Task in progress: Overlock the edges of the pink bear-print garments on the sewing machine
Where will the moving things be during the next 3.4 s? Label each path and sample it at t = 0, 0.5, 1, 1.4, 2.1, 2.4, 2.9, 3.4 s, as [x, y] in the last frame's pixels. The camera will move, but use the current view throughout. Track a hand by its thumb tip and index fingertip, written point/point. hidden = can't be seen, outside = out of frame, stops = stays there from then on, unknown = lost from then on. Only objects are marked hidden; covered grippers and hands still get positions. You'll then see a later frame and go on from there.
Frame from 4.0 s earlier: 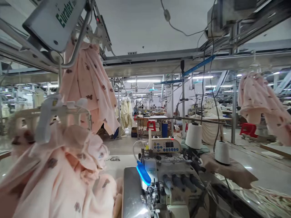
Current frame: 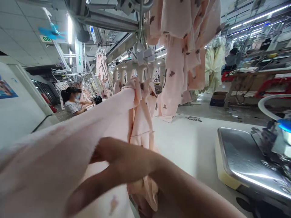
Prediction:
pink bear-print garment on hanger: hidden hidden [149, 136] [148, 133] [158, 129] [173, 131] [195, 130] [195, 140]

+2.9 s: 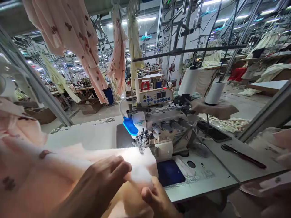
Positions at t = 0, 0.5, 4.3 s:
pink bear-print garment on hanger: [55, 173] [77, 171] [89, 168]
left hand: [122, 172]/[125, 173] [135, 153]/[131, 163] [131, 177]/[143, 164]
right hand: [144, 187]/[131, 184] [152, 157]/[149, 163] [159, 179]/[152, 178]

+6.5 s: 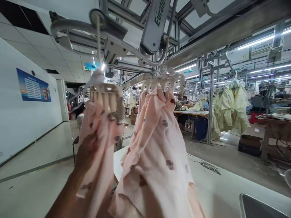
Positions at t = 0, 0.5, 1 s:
pink bear-print garment on hanger: [96, 154] [126, 160] [119, 166]
left hand: [98, 136]/[96, 133] [122, 128]/[124, 129] [108, 145]/[109, 144]

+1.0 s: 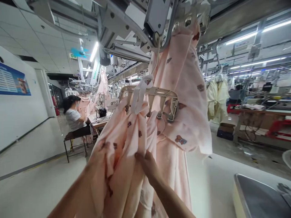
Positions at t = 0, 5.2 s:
pink bear-print garment on hanger: [125, 163] [228, 211]

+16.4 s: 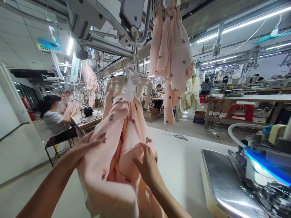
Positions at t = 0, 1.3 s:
pink bear-print garment on hanger: [121, 154] [107, 155]
right hand: [138, 157]/[140, 145] [114, 178]/[108, 174]

